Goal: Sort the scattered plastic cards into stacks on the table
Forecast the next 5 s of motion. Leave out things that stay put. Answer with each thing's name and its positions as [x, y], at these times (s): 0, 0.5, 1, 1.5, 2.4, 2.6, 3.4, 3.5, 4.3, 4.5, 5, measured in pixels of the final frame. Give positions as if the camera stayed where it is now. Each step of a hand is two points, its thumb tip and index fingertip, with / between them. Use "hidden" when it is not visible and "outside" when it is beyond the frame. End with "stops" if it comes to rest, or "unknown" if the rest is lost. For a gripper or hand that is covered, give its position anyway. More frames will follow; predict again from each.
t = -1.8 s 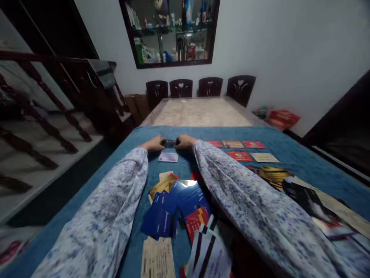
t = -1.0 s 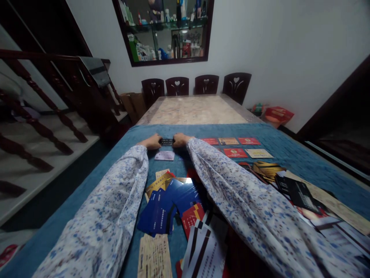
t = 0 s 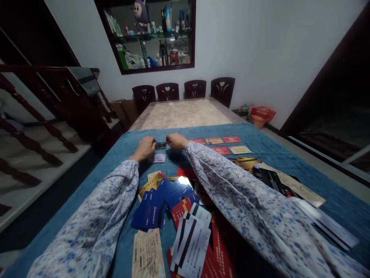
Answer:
black card with white text: [269, 178] [269, 178] [269, 178] [269, 178] [269, 178] [273, 178] [268, 176] [269, 176] [275, 179] stops
left hand: [155, 144]/[156, 144] [172, 143]/[173, 146] [189, 150]/[189, 153] [213, 160]/[215, 163] [246, 172]/[257, 171] [250, 175]/[266, 174] [248, 177]/[265, 174] [249, 177]/[264, 174] [248, 176]/[260, 177] [253, 179]/[259, 178] [260, 176]/[258, 177]
right hand: [168, 144]/[167, 143] [182, 146]/[179, 146] [200, 152]/[198, 152] [229, 157]/[227, 157] [278, 169]/[274, 170] [277, 170]/[270, 169] [267, 173]/[260, 169] [265, 175]/[259, 171] [271, 187]/[261, 173] [275, 187]/[265, 175] [279, 183]/[270, 178]

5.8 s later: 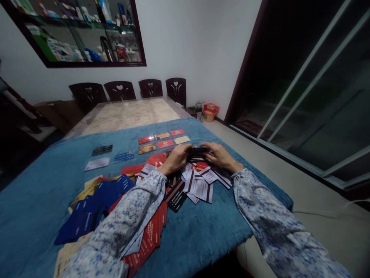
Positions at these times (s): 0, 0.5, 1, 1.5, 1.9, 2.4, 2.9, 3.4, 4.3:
black card with white text: [197, 151] [196, 152] [196, 153] [196, 153] [195, 153] [195, 153] [192, 152] [182, 151] [152, 152]
left hand: [187, 153]/[193, 148] [185, 159]/[193, 146] [186, 159]/[192, 146] [187, 159]/[192, 146] [188, 159]/[192, 146] [188, 159]/[189, 152] [185, 158]/[188, 148] [174, 158]/[175, 153] [144, 161]/[146, 153]
right hand: [204, 153]/[199, 148] [203, 155]/[198, 147] [202, 160]/[198, 148] [202, 159]/[197, 148] [202, 158]/[199, 150] [201, 159]/[198, 151] [199, 158]/[197, 151] [188, 157]/[185, 150] [158, 158]/[157, 151]

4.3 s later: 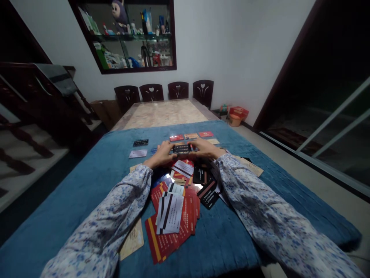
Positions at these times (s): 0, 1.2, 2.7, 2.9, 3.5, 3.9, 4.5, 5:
black card with white text: [182, 148] [153, 147] [142, 144] stops
left hand: [175, 155]/[176, 149] [148, 153]/[150, 146] [137, 148]/[139, 143] [137, 149]/[139, 144] [137, 149]/[140, 145] [137, 149]/[139, 145] [137, 146]/[139, 143] [144, 148]/[146, 146]
right hand: [188, 154]/[187, 148] [162, 151]/[162, 146] [149, 148]/[151, 143] [149, 148]/[150, 144] [149, 147]/[149, 145] [149, 147]/[149, 145] [149, 144]/[148, 142] [156, 144]/[155, 141]

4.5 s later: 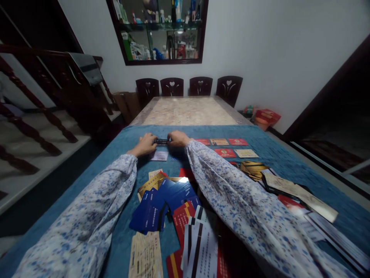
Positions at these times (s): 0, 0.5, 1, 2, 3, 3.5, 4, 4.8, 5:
beige printed card: [282, 185] [282, 185] [282, 185] [282, 185] [282, 185] [292, 185] stops
left hand: [156, 144]/[158, 141] [163, 148]/[165, 145] [174, 153]/[174, 151] [208, 164]/[211, 161] [253, 178]/[255, 175] [265, 181]/[266, 181] [265, 181]/[264, 182] [267, 182]/[263, 185] [269, 181]/[263, 184]
right hand: [169, 143]/[168, 140] [178, 146]/[176, 142] [189, 152]/[187, 146] [223, 164]/[219, 157] [274, 176]/[266, 171] [287, 184]/[278, 179] [281, 186]/[276, 180] [283, 188]/[276, 183] [283, 188]/[276, 183]

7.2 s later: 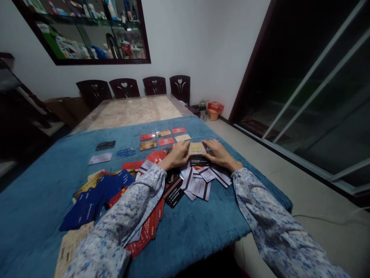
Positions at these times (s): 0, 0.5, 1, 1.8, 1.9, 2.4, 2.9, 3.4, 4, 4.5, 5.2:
beige printed card: [197, 148] [195, 148] [187, 138] [182, 130] [182, 130] [183, 130] [183, 132] [183, 132] [185, 135] stops
left hand: [188, 155]/[192, 145] [188, 155]/[190, 148] [182, 147]/[182, 142] [178, 142]/[177, 138] [178, 142]/[177, 138] [178, 142]/[177, 142] [179, 143]/[177, 142] [179, 144]/[176, 143] [178, 145]/[176, 144] [175, 144]/[176, 141] [183, 147]/[190, 141]
right hand: [203, 153]/[199, 143] [202, 154]/[199, 146] [195, 145]/[193, 140] [189, 139]/[188, 136] [189, 140]/[188, 136] [189, 140]/[188, 138] [189, 141]/[189, 139] [189, 144]/[190, 140] [190, 143]/[189, 138] [190, 138]/[188, 135] [199, 141]/[196, 142]

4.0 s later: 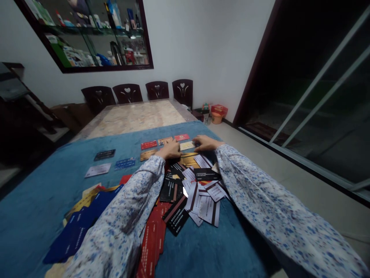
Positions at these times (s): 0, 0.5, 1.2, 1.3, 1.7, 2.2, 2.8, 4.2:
beige printed card: [223, 170] [223, 170] [223, 170] [223, 170] [223, 170] [223, 170] [222, 170] [218, 161]
left hand: [181, 154]/[179, 152] [178, 153]/[179, 149] [187, 157]/[194, 150] [189, 158]/[196, 151] [201, 165]/[207, 159] [211, 172]/[216, 171] [210, 173]/[213, 174] [205, 162]/[210, 165]
right hand: [195, 151]/[193, 145] [194, 145]/[192, 143] [204, 149]/[201, 150] [206, 151]/[203, 152] [218, 161]/[217, 161] [225, 172]/[225, 170] [224, 175]/[222, 172] [226, 161]/[219, 160]

